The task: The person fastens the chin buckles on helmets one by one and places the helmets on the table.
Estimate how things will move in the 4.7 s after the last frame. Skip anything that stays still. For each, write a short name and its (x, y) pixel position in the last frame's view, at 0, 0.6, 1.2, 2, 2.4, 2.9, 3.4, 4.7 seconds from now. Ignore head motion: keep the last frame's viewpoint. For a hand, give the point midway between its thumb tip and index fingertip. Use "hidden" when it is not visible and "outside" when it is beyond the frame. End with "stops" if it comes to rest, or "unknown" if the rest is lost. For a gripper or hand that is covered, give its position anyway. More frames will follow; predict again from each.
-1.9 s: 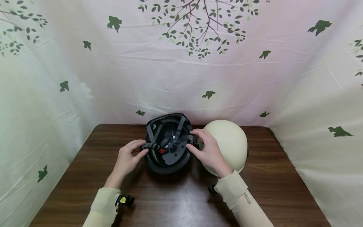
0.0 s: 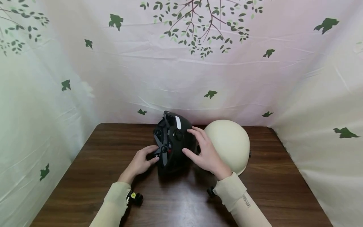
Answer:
left hand: (160, 153) (159, 144) (176, 137) (174, 137) (169, 132) (165, 131) (161, 128) (154, 129)

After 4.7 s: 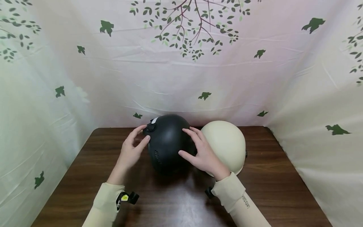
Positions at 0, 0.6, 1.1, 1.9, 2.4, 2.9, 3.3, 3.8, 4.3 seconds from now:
black helmet: (169, 144) (165, 145) (164, 146) (164, 145) (165, 145) (165, 146) (165, 147) (165, 149) (167, 151)
left hand: (149, 132) (143, 133) (140, 136) (142, 136) (146, 140) (149, 142) (148, 144) (150, 146) (162, 150)
right hand: (183, 141) (183, 145) (182, 146) (182, 146) (183, 146) (183, 147) (184, 147) (182, 148) (181, 149)

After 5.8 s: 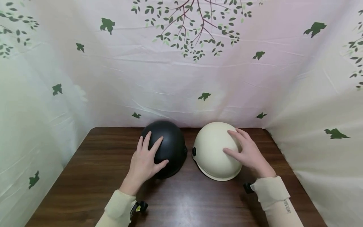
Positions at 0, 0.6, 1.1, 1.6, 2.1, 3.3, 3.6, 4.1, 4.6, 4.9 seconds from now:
left hand: (167, 150) (193, 157) (205, 158) (204, 155) (203, 155) (200, 143) (199, 140) (202, 138) stops
right hand: (230, 141) (231, 141) (231, 141) (231, 141) (234, 141) (245, 139) (245, 140) (237, 142) (236, 141) (241, 141)

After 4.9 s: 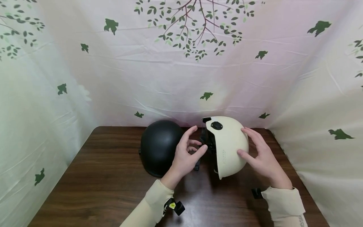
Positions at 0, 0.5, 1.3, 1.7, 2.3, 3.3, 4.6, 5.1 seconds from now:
cream helmet: (226, 147) (226, 147) (226, 146) (224, 146) (219, 143) (223, 139) (224, 146) (224, 145)
left hand: (205, 137) (199, 141) (225, 151) (229, 151) (234, 155) (202, 149) (200, 149) (202, 142)
right hand: (243, 141) (244, 140) (247, 142) (248, 144) (249, 145) (256, 144) (255, 149) (258, 145)

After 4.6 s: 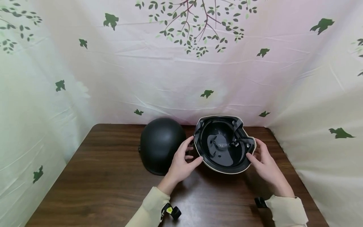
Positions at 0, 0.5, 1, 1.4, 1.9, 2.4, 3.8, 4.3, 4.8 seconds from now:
left hand: (201, 147) (203, 140) (202, 135) (200, 131) (203, 132) (202, 131) (196, 125) stops
right hand: (255, 147) (258, 143) (247, 134) (229, 137) (218, 141) (214, 146) (213, 146) (215, 142) (216, 138)

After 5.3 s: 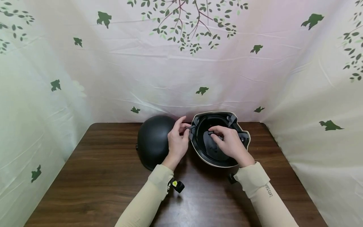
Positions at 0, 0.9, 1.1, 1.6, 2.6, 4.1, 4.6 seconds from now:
left hand: (190, 122) (193, 122) (195, 124) (198, 128) (201, 134) (205, 129) (204, 127)

